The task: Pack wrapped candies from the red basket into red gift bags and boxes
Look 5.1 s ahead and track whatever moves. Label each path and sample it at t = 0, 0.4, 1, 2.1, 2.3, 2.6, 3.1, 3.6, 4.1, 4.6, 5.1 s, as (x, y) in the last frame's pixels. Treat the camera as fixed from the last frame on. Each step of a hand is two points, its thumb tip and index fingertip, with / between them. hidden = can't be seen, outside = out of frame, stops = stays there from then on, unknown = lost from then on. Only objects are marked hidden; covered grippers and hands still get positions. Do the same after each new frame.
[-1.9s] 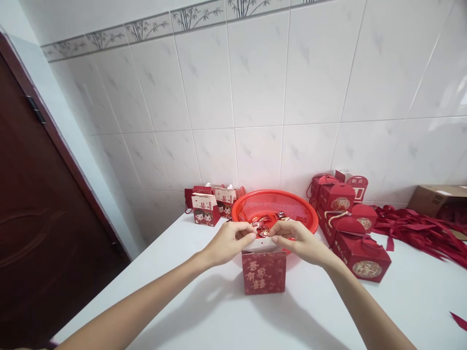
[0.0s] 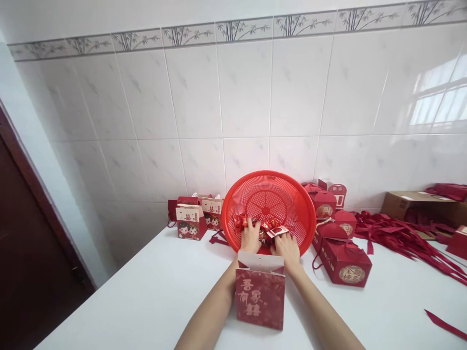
red plastic basket: (269, 216) (269, 216) (269, 217) (264, 215) (265, 216) (268, 215) (263, 214) (260, 208) (263, 208) stops
left hand: (253, 241)/(261, 224) (259, 238)/(261, 224) (264, 230)/(264, 218) (260, 234)/(265, 231) (258, 232)/(262, 226) (260, 233)/(261, 226) (252, 240)/(257, 225) (253, 239)/(257, 223) (249, 235)/(252, 221) (257, 235)/(256, 220) (264, 230)/(267, 222)
right hand: (275, 245)/(274, 241) (272, 243)/(273, 241) (276, 235)/(273, 228) (270, 250)/(265, 247) (266, 251)/(264, 252) (262, 251)/(261, 254) (264, 249)/(261, 249) (274, 245)/(270, 247) (271, 245)/(265, 247) (265, 250)/(260, 252) (263, 253)/(260, 259)

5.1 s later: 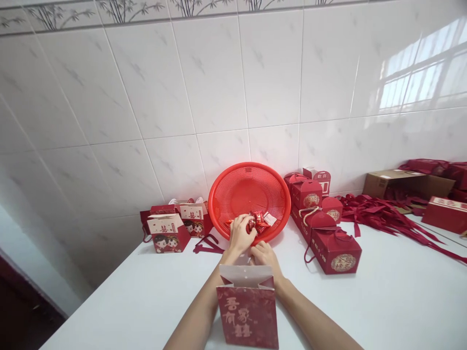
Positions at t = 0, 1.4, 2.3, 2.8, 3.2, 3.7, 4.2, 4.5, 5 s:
dark red floral gift bag: (248, 311) (248, 311) (248, 311) (248, 311) (248, 311) (248, 311) (250, 312) (264, 299) (267, 309)
handful of wrapped candies: hidden (256, 250) (256, 256) (257, 254) (258, 249) (254, 248) (264, 225) (272, 234) (266, 249)
left hand: (252, 228)/(255, 219) (254, 246)/(260, 240) (234, 228)/(239, 222) (236, 218)/(234, 205) (254, 261)/(260, 263) (240, 233)/(243, 233) (233, 288)/(243, 283) (250, 267)/(258, 262) (253, 286)/(260, 272)

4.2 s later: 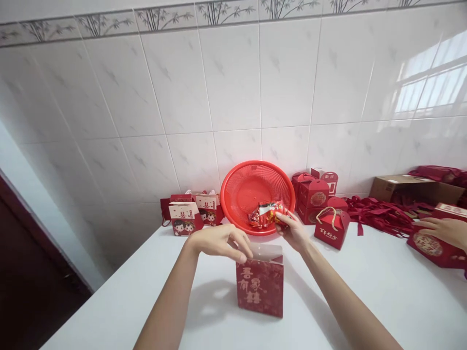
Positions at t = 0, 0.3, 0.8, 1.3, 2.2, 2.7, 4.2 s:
dark red floral gift bag: (260, 284) (272, 276) (274, 283) (275, 286) (274, 285) (275, 286) (274, 293)
handful of wrapped candies: (273, 215) (282, 220) (276, 232) (274, 246) (274, 233) (278, 248) hidden
left hand: (248, 260)/(256, 258) (261, 247)/(267, 244) (265, 260)/(270, 252) (265, 269)/(274, 247) (265, 265)/(262, 254) (266, 266)/(272, 251) (254, 276)/(257, 280)
right hand: (274, 213)/(278, 215) (289, 215)/(289, 216) (282, 230)/(279, 222) (275, 253)/(273, 250) (255, 237)/(278, 237) (256, 232)/(276, 237) (288, 249)/(293, 269)

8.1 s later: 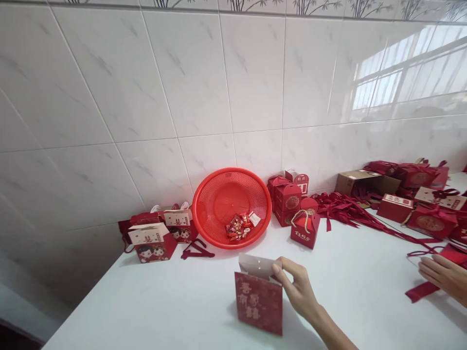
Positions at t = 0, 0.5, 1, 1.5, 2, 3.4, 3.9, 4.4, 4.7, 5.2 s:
dark red floral gift bag: (259, 298) (286, 274) (289, 274) (278, 269) (269, 267) (332, 243) (330, 228) (317, 224) stops
cartoon couple gift box: (152, 243) (152, 243) (152, 243) (152, 243) (152, 243) (152, 243) (152, 243) (152, 243) (153, 244) (162, 249)
right hand: (275, 264)/(276, 282) (297, 242)/(297, 256) (296, 241)/(297, 254) (292, 244)/(294, 260) (290, 248)/(291, 262) (355, 231)/(365, 243) (340, 208)/(355, 220) (306, 222)/(309, 221) (263, 265)/(262, 269) (261, 275)/(260, 283)

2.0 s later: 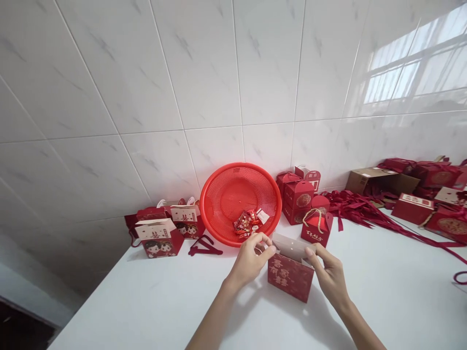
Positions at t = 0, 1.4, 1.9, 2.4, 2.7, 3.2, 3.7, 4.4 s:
dark red floral gift bag: (290, 272) (355, 246) (348, 229) (343, 227) stops
cartoon couple gift box: (159, 238) (159, 238) (159, 238) (159, 238) (160, 240) (169, 245) (181, 255) (253, 277)
right hand: (306, 249)/(307, 264) (378, 234)/(388, 246) (357, 207)/(373, 221) (323, 222)/(325, 221) (276, 266)/(276, 270) (273, 276)/(272, 283) (269, 282)/(267, 285) (264, 288)/(262, 259)

